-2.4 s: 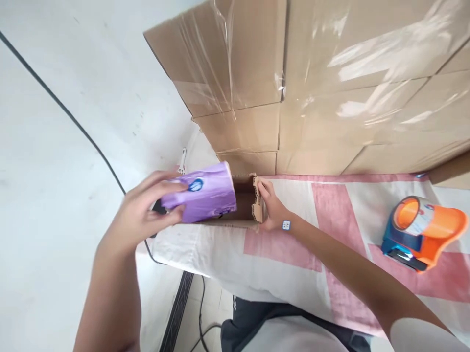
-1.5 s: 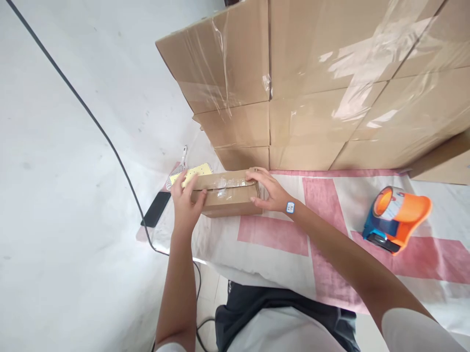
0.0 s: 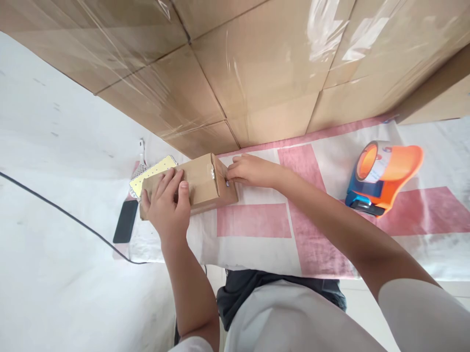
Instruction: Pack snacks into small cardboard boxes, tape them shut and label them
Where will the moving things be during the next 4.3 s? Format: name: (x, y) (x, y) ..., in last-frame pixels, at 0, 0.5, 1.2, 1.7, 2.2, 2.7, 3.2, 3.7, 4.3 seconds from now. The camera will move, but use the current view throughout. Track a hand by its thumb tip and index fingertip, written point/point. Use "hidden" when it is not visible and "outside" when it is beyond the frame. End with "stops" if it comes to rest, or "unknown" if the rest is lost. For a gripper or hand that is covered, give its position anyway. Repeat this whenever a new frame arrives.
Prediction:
small cardboard box: (192, 185) (193, 186) (194, 200) (255, 200) (251, 222) (251, 222) (251, 222) (253, 202) (254, 200)
orange and blue tape dispenser: (380, 178) (380, 178) (380, 178) (414, 166) (328, 186) (359, 171) (380, 199) (364, 182) (358, 174)
left hand: (184, 183)/(185, 171) (184, 184)/(187, 172) (214, 219)/(189, 180) (281, 222)/(263, 199) (305, 233)/(307, 225) (315, 267)/(308, 250) (301, 256)/(275, 252) (243, 219)/(234, 200) (249, 219)/(234, 199)
right hand: (231, 181)/(233, 187) (224, 187)/(222, 166) (410, 151)/(402, 145) (418, 173)/(399, 169) (354, 231)/(334, 224) (372, 213)/(349, 203) (409, 203)/(377, 205) unknown

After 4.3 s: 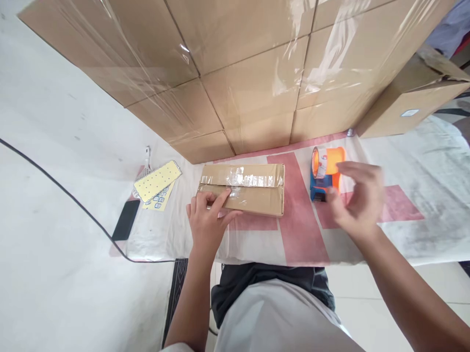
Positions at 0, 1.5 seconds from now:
small cardboard box: (242, 189) outside
left hand: (238, 207)/(227, 191) (207, 222)/(198, 219)
right hand: (319, 191)/(335, 166) outside

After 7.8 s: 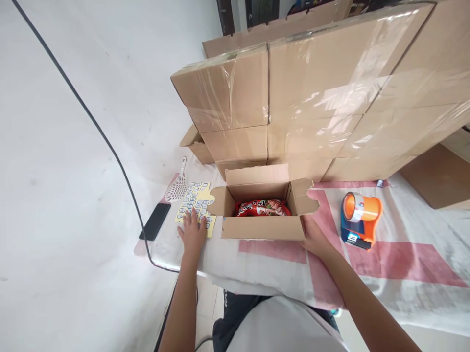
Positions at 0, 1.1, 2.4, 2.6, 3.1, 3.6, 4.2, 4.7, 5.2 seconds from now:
orange and blue tape dispenser: (360, 219) (360, 219) (359, 230) (352, 237) (361, 217) stops
small cardboard box with red snack: (262, 205) (260, 213) (253, 215) stops
strip of clear tape: hidden hidden hidden (325, 258) (308, 253) (275, 249) (242, 236) (240, 241) (252, 219)
left hand: (203, 217)/(193, 208) (261, 219)/(257, 197) (345, 270)/(320, 257) (334, 265)/(315, 258) (314, 256)/(296, 243) (275, 255)/(264, 230) (242, 243)/(234, 230) (235, 246)/(238, 237) (250, 230)/(253, 230)
right hand: (292, 231)/(289, 209) (331, 215)/(334, 199) (385, 228)/(370, 234) (393, 226)/(377, 233) (371, 225)/(399, 219) (275, 256)/(274, 250) (248, 236)/(250, 240) (244, 239)/(247, 249) (255, 213)/(258, 220)

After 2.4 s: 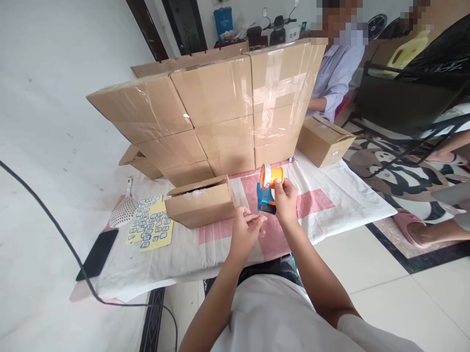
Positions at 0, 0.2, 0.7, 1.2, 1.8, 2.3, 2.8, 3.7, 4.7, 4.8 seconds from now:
strip of clear tape: hidden (255, 214) (238, 212) (208, 213) (182, 214) (179, 217) (190, 200) (192, 193) (203, 194) (204, 194)
left hand: (263, 215)/(250, 214) (260, 216)/(249, 217) (241, 211)/(231, 209) (210, 218)/(200, 204) (183, 219)/(175, 212) (176, 222)/(175, 213) (192, 210)/(196, 210) (193, 197)/(199, 204) (204, 205)/(201, 199) (206, 204)/(202, 199)
right hand: (275, 178)/(274, 187) (283, 177)/(280, 186) (276, 182)/(291, 175) (208, 218)/(207, 213) (185, 211)/(189, 215) (184, 215)/(188, 222) (190, 193)/(194, 198) (188, 187)/(189, 183) (197, 194)/(205, 188) (196, 192)/(204, 188)

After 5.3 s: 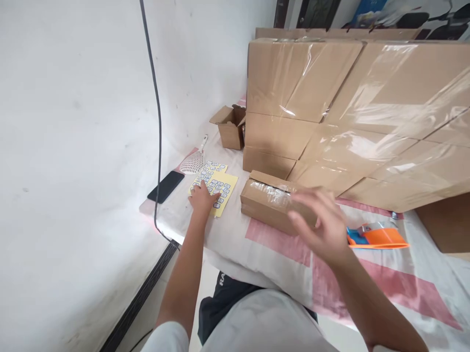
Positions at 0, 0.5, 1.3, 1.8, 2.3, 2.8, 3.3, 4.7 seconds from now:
yellow sticker sheet: (219, 194) (198, 210) (211, 209) (208, 219) (223, 227) (225, 217) (231, 220) (231, 220)
small blue and white label sticker: hidden (184, 242) (203, 245) (204, 242) (206, 239) (207, 237) (213, 249) (219, 246)
left hand: (218, 193)/(204, 184) (199, 213)/(198, 214) (205, 228)/(184, 214) (201, 233)/(190, 224) (208, 234)/(211, 231) (202, 237)/(205, 233) (207, 256)/(208, 251) (214, 256)/(218, 252)
right hand: (288, 211)/(285, 199) (221, 219)/(220, 216) (222, 206)/(219, 210) (215, 226)/(209, 230) (215, 227)/(227, 237) (226, 222)/(229, 226) (218, 251)/(221, 258) (221, 248)/(226, 252)

